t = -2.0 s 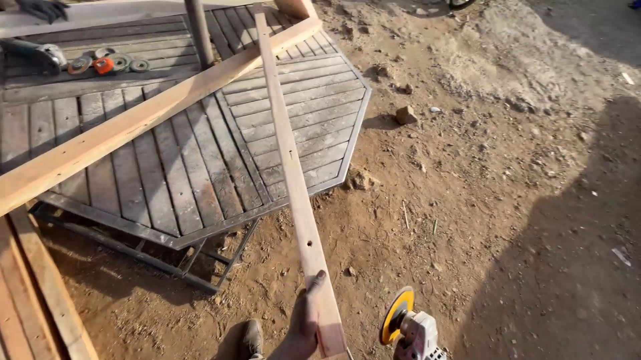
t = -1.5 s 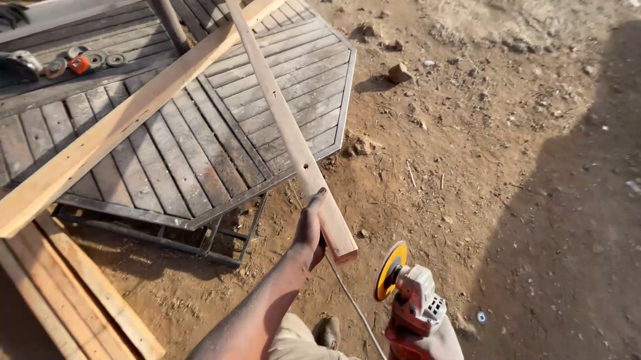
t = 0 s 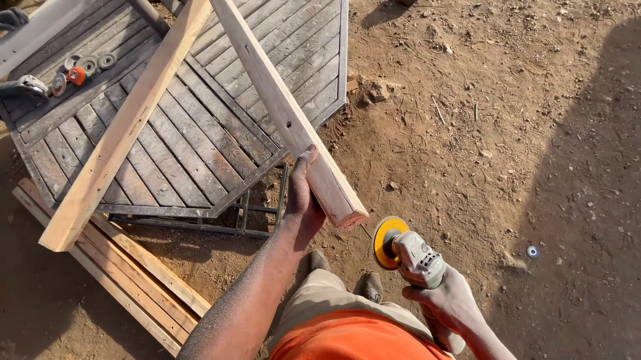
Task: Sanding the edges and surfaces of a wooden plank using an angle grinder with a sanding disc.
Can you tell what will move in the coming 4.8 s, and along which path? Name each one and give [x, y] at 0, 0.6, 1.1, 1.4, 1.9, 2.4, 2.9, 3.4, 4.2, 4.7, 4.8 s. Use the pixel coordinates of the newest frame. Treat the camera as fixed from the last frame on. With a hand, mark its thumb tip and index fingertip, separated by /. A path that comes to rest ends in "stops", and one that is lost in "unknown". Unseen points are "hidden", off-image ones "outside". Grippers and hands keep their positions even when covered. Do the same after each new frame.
long pale wooden plank with drilled holes: [274, 95] [296, 84] [280, 60] [275, 58] [279, 44] [277, 39] [280, 60] [284, 79] [292, 70] stops
green angle grinder with yellow-backed sanding disc: [423, 266] [409, 265] [406, 291] [389, 264] [397, 258] [414, 266] [450, 263] [425, 237] [432, 236] [447, 235] [443, 236]
left hand: [311, 147]/[319, 150] [355, 145]/[359, 148] [351, 149]/[356, 151] [351, 143]/[358, 145] [358, 126]/[365, 129] [349, 127]/[355, 123] [313, 118]/[349, 118] [322, 150]/[350, 152] [326, 139]/[350, 138] [337, 143]/[364, 144] [342, 144]/[368, 145]
right hand: [403, 292]/[412, 275] [399, 287]/[410, 265] [414, 287]/[427, 300] [368, 271]/[398, 260] [373, 263]/[405, 255] [387, 278]/[411, 274] [441, 261]/[445, 246] [408, 264]/[413, 246] [416, 266]/[415, 241] [431, 263]/[443, 239] [431, 263]/[448, 244]

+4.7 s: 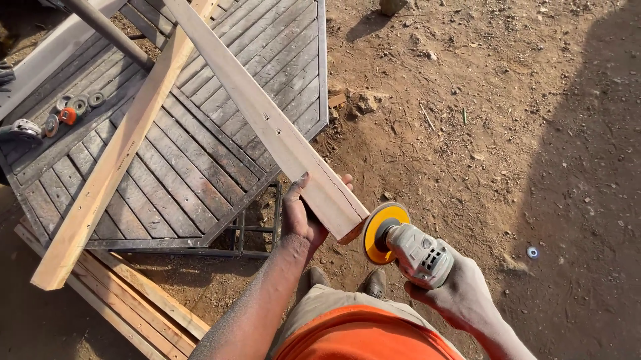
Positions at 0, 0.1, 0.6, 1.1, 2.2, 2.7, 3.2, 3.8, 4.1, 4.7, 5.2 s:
green angle grinder with yellow-backed sanding disc: [423, 258] [419, 260] [394, 286] [455, 267] [392, 310] [391, 268] [445, 259] [443, 254] [405, 273] [406, 270] [397, 270]
left hand: [308, 176]/[337, 173] [313, 177]/[341, 173] [323, 179]/[342, 173] [302, 185]/[334, 171] [335, 181]/[332, 184] [337, 186]/[334, 188] [337, 188]/[333, 188] [336, 190]/[330, 191] [337, 189]/[334, 191] [318, 194]/[323, 185] [321, 198]/[326, 191]
right hand: [408, 288]/[420, 263] [408, 288]/[424, 268] [396, 305]/[413, 291] [433, 296]/[449, 288] [380, 326]/[399, 312] [386, 297]/[409, 284] [422, 288]/[452, 263] [430, 289]/[458, 276] [403, 302]/[424, 281] [391, 302]/[400, 275] [384, 295]/[390, 280]

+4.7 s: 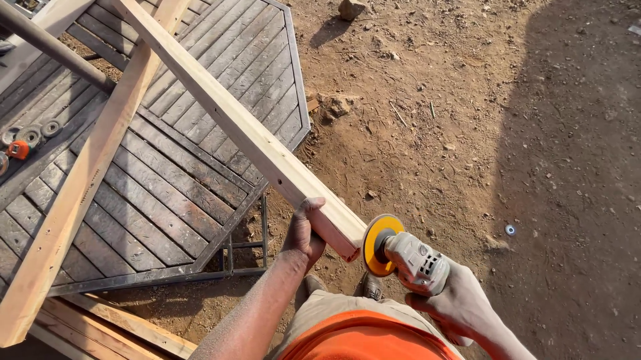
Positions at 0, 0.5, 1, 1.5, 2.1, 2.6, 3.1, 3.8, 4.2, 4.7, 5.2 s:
long pale wooden plank with drilled holes: [236, 122] [237, 127] [237, 125] [237, 125] [229, 128] [230, 135] [228, 136] [225, 147] [223, 142] [224, 140] [223, 145]
green angle grinder with yellow-backed sanding disc: [419, 265] [407, 267] [418, 269] [440, 262] [438, 272] [418, 264] [406, 273] [428, 268] [400, 278] [402, 281] [411, 278]
left hand: [321, 202]/[322, 192] [325, 206]/[326, 197] [319, 205]/[333, 190] [312, 210]/[327, 187] [295, 199]/[323, 196] [282, 201]/[316, 193] [281, 203]/[317, 196] [285, 221]/[315, 216] [288, 218]/[314, 216] [289, 214]/[315, 211] [283, 218]/[313, 215]
right hand: [409, 299]/[413, 272] [398, 294]/[402, 277] [409, 296]/[412, 271] [431, 294]/[432, 266] [427, 304]/[428, 279] [410, 299]/[413, 278] [400, 304]/[407, 283] [420, 301]/[422, 278] [394, 312]/[396, 293] [393, 310]/[397, 293] [404, 310]/[406, 289]

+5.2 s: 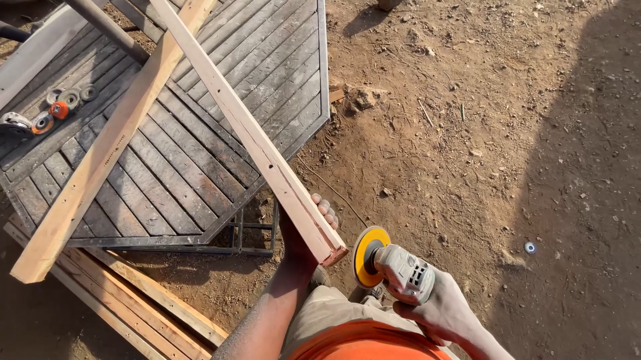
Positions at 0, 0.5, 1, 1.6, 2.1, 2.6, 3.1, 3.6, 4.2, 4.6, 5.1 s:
long pale wooden plank with drilled holes: [242, 124] [235, 136] [210, 141] [209, 144] [195, 53] stops
green angle grinder with yellow-backed sanding disc: [408, 276] [428, 278] [425, 241] [337, 199] [276, 195] [296, 166] [337, 106] [327, 64] outside outside outside
left hand: [287, 199]/[316, 200] [276, 222]/[304, 229] [230, 293]/[223, 276] [221, 267]/[202, 276] [243, 258]/[243, 219] [259, 217]/[269, 189] [347, 141]/[348, 140] [347, 99]/[339, 94] [285, 13]/[269, 25] [279, 6]/[262, 21] [301, 19]/[280, 26]
right hand: [396, 306]/[401, 286] [419, 308]/[416, 279] [412, 273]/[418, 244] [319, 209]/[325, 203] [283, 170]/[286, 174] [299, 147]/[301, 152] [329, 107]/[321, 112] [311, 66]/[316, 68] outside/[260, 0] outside/[251, 1] outside

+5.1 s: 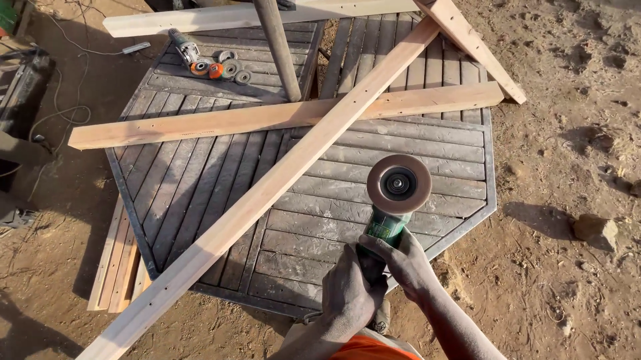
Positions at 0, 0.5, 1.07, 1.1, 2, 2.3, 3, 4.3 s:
green angle grinder with yellow-backed sanding disc: [385, 230] [393, 250] [389, 257] [389, 257] [387, 247] stops
left hand: [381, 277]/[359, 253] [406, 306]/[388, 279] [402, 313]/[384, 285] [401, 313]/[383, 285] [398, 306]/[380, 278] stops
right hand: [364, 239]/[373, 237] [428, 205]/[419, 187] [392, 195]/[388, 191] [391, 194]/[388, 191] [387, 189]/[384, 187] [387, 188]/[383, 186] [384, 189]/[380, 184] [380, 197]/[378, 184]

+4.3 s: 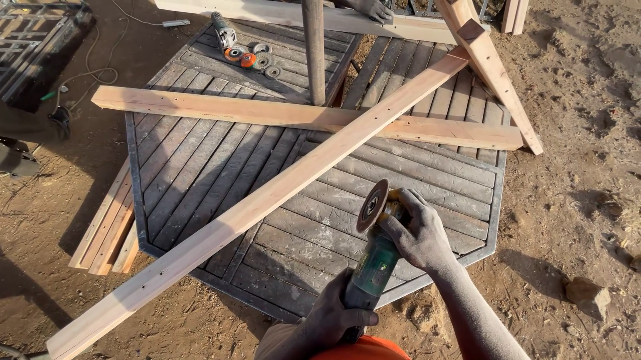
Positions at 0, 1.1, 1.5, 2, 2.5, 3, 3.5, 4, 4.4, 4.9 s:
long pale wooden plank with drilled holes: [291, 180] [291, 180] [291, 180] [291, 180] [291, 180] [291, 180] [317, 163] [331, 167] [329, 187] [396, 187]
green angle grinder with yellow-backed sanding disc: [378, 262] [327, 262] [327, 260] [325, 266] stops
left hand: [376, 321]/[365, 293] [325, 291]/[308, 264] [328, 293]/[310, 267] [367, 314]/[353, 281] [372, 280]/[343, 263] [309, 199]/[307, 195] [282, 181]/[302, 185] [298, 168]/[315, 173] [290, 187]/[305, 188] [318, 191]/[328, 188]
right hand: [383, 214]/[384, 201] [402, 300]/[408, 299] [398, 295]/[421, 257] [404, 297]/[422, 268] [439, 289]/[445, 268] [444, 293]/[449, 279] [437, 276]/[447, 267] [438, 265]/[446, 257] [414, 160]/[424, 131] [441, 159]/[443, 133]

